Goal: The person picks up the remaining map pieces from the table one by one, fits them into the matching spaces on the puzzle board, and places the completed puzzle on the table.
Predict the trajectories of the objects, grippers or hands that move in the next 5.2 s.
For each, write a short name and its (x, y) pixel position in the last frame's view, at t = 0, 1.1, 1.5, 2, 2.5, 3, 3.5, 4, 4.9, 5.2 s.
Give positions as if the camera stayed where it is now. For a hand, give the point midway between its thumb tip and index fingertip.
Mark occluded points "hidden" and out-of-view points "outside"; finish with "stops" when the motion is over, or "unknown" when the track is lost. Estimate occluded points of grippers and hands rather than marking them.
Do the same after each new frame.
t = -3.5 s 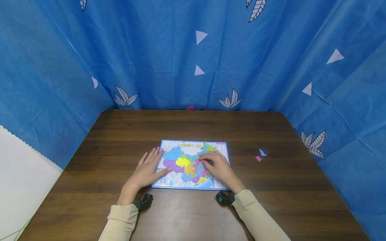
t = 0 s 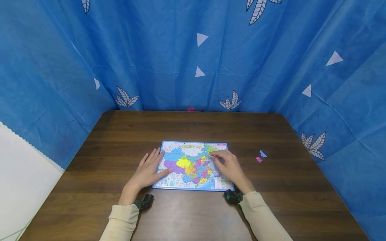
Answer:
right hand: (211, 158) (222, 153) (227, 151) (233, 149) (241, 149) (248, 147) (254, 148) (257, 149) stops

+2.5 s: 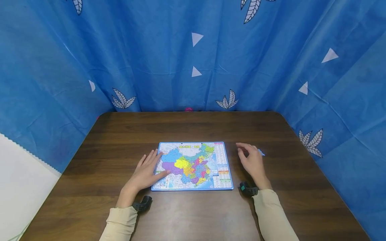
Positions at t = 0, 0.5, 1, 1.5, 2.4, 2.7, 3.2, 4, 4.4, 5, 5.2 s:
light blue map piece: (261, 153) (261, 153) (261, 153) (261, 153) (257, 152) (256, 151) (254, 151) (253, 150) (252, 150) (249, 149) (248, 149)
right hand: (239, 148) (246, 146) (252, 146) (255, 148) (256, 149) (255, 150) (255, 150) (253, 149) (253, 150) stops

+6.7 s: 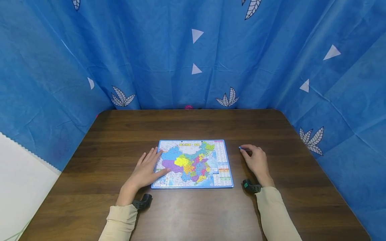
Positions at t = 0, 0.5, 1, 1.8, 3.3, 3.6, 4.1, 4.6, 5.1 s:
light blue map piece: (241, 148) (241, 148) (239, 149) (237, 149) (236, 150) (236, 149) (236, 149) (234, 151) (231, 151)
right hand: (242, 150) (242, 150) (240, 151) (238, 151) (237, 152) (236, 152) (236, 151) (234, 151) (232, 151)

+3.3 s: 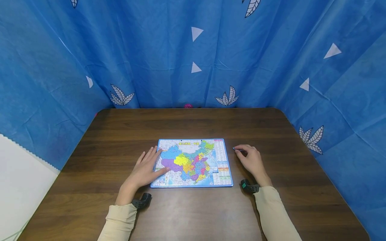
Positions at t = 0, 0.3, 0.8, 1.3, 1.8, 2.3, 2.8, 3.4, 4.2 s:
light blue map piece: (236, 149) (236, 148) (235, 148) (233, 150) (230, 150) (229, 148) (223, 148) (219, 146) (213, 147)
right hand: (236, 151) (236, 151) (236, 150) (234, 150) (232, 150) (230, 148) (223, 149) (218, 148) (211, 149)

